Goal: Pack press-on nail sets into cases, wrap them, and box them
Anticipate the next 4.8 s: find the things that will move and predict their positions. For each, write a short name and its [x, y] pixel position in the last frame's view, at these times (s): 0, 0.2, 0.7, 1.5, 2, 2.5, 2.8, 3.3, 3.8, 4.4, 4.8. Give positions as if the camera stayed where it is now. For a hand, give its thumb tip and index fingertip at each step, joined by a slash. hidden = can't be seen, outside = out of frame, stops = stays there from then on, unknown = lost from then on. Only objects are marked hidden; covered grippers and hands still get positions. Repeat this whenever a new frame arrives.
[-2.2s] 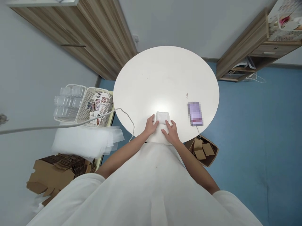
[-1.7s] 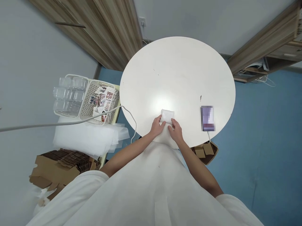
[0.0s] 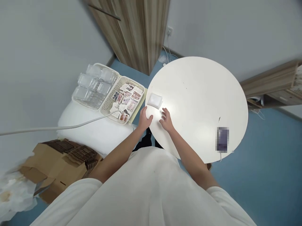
brown cardboard mailer box: [48, 165] [48, 165] [48, 165] [48, 165] [55, 167] [47, 171] [65, 164] [93, 148] [157, 125] [185, 125] [187, 122]
left hand: [152, 115]/[148, 106] [150, 124]/[145, 116] [137, 146]/[135, 140] [84, 180]/[77, 176] [75, 183]/[81, 178] [51, 201]/[61, 191] [76, 190]/[84, 181] [88, 178]/[73, 177] [135, 148]/[134, 142] [166, 131]/[167, 126] [168, 123]/[170, 119]
right hand: [160, 120]/[163, 108] [164, 128]/[165, 116] [152, 137]/[151, 128] [83, 167]/[73, 160] [70, 168]/[68, 160] [71, 184]/[74, 166] [68, 170]/[70, 155] [110, 153]/[106, 141] [184, 144]/[182, 135] [199, 146]/[194, 142] [199, 141]/[198, 136]

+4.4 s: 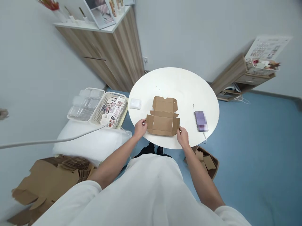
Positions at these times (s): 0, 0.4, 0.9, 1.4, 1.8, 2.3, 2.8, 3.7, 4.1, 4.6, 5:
brown cardboard mailer box: [163, 117] [165, 115] [166, 115] [167, 114] [166, 114] [164, 118] [163, 119] [162, 119] stops
left hand: [147, 124]/[148, 121] [149, 119]/[151, 116] [158, 133]/[161, 126] [158, 129]/[163, 124] [161, 129]/[162, 112] [160, 134]/[163, 116] [146, 132]/[143, 118] [154, 125]/[152, 121] [148, 127]/[148, 125] [151, 131]/[148, 119] [147, 127]/[148, 123]
right hand: [179, 130]/[175, 130] [179, 128]/[180, 125] [182, 118]/[187, 115] [180, 107]/[178, 111] [179, 109]/[179, 112] [172, 119]/[179, 111] [166, 135]/[169, 120] [163, 136]/[167, 120] [157, 140]/[163, 122] unknown

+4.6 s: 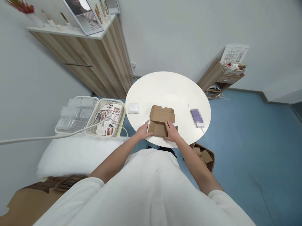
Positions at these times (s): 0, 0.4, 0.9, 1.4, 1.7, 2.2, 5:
brown cardboard mailer box: [161, 122] [160, 122] [161, 122] [162, 122] [164, 121] [163, 122] [170, 110]
left hand: [153, 133]/[148, 121] [148, 130]/[148, 125] [154, 139]/[153, 118] [154, 138]/[155, 119] [156, 138]/[155, 119] [158, 140]/[156, 121] unknown

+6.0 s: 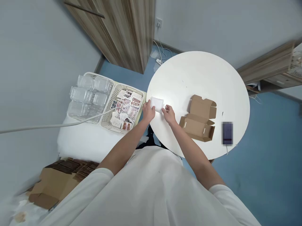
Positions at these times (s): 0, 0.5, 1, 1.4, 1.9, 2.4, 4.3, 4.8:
brown cardboard mailer box: [199, 119] [199, 119] [196, 117] [199, 119] [199, 122] [196, 120] [195, 124] [195, 122]
left hand: [154, 107]/[150, 100] [154, 108]/[151, 101] [182, 136]/[179, 119] [183, 131]/[177, 117] [185, 128]/[183, 121] [182, 129]/[179, 124] [184, 135]/[194, 125] [181, 137]/[187, 120]
right hand: [162, 109]/[166, 105] [162, 113]/[166, 106] [208, 118]/[215, 115] [207, 122]/[207, 118] [207, 125]/[206, 121] [205, 123]/[204, 120] [206, 126]/[205, 122] [191, 139]/[199, 123]

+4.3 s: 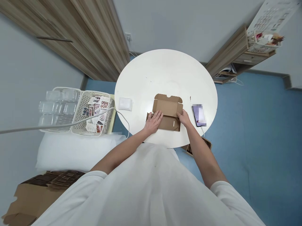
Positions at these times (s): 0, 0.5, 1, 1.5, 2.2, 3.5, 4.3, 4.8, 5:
left hand: [157, 127]/[163, 114] [156, 129]/[156, 111] [153, 121]/[152, 116] [152, 120]/[152, 118] [156, 130]/[156, 112] [159, 131]/[158, 111] [157, 118]/[156, 111] [156, 118]/[156, 114] [153, 117]/[153, 114]
right hand: [178, 113]/[177, 110] [167, 130]/[169, 112] [166, 129]/[168, 112] [166, 131]/[167, 114] [166, 130]/[166, 114] [174, 124]/[175, 124] [173, 121]/[176, 119] [172, 121]/[179, 118] [175, 120]/[184, 116]

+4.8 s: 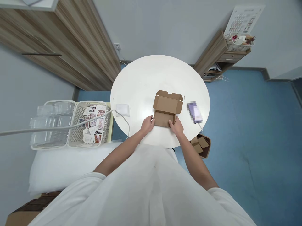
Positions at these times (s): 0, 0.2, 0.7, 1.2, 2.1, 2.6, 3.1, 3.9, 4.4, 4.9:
white foam-wrapped nail case: [122, 110] [122, 110] [122, 110] [127, 111] [164, 118] [164, 118] [164, 119] hidden hidden hidden
brown cardboard mailer box: [167, 110] [166, 110] [166, 110] [166, 110] [166, 110] [166, 110] [166, 110] [165, 122] [163, 126] [162, 127]
left hand: [154, 120]/[153, 116] [152, 119]/[151, 116] [121, 112]/[114, 108] [127, 115]/[122, 110] [161, 122]/[160, 115] [160, 121]/[160, 121] [153, 96]/[157, 103] [152, 111]/[157, 115] [155, 129]/[155, 122] [156, 134]/[158, 124]
right hand: [170, 121]/[176, 117] [173, 120]/[180, 115] [131, 115]/[133, 111] [130, 114]/[134, 110] [171, 121]/[170, 118] [170, 121]/[168, 119] [189, 101]/[180, 108] [183, 118]/[174, 118] [170, 133]/[172, 125] [167, 139]/[173, 129]

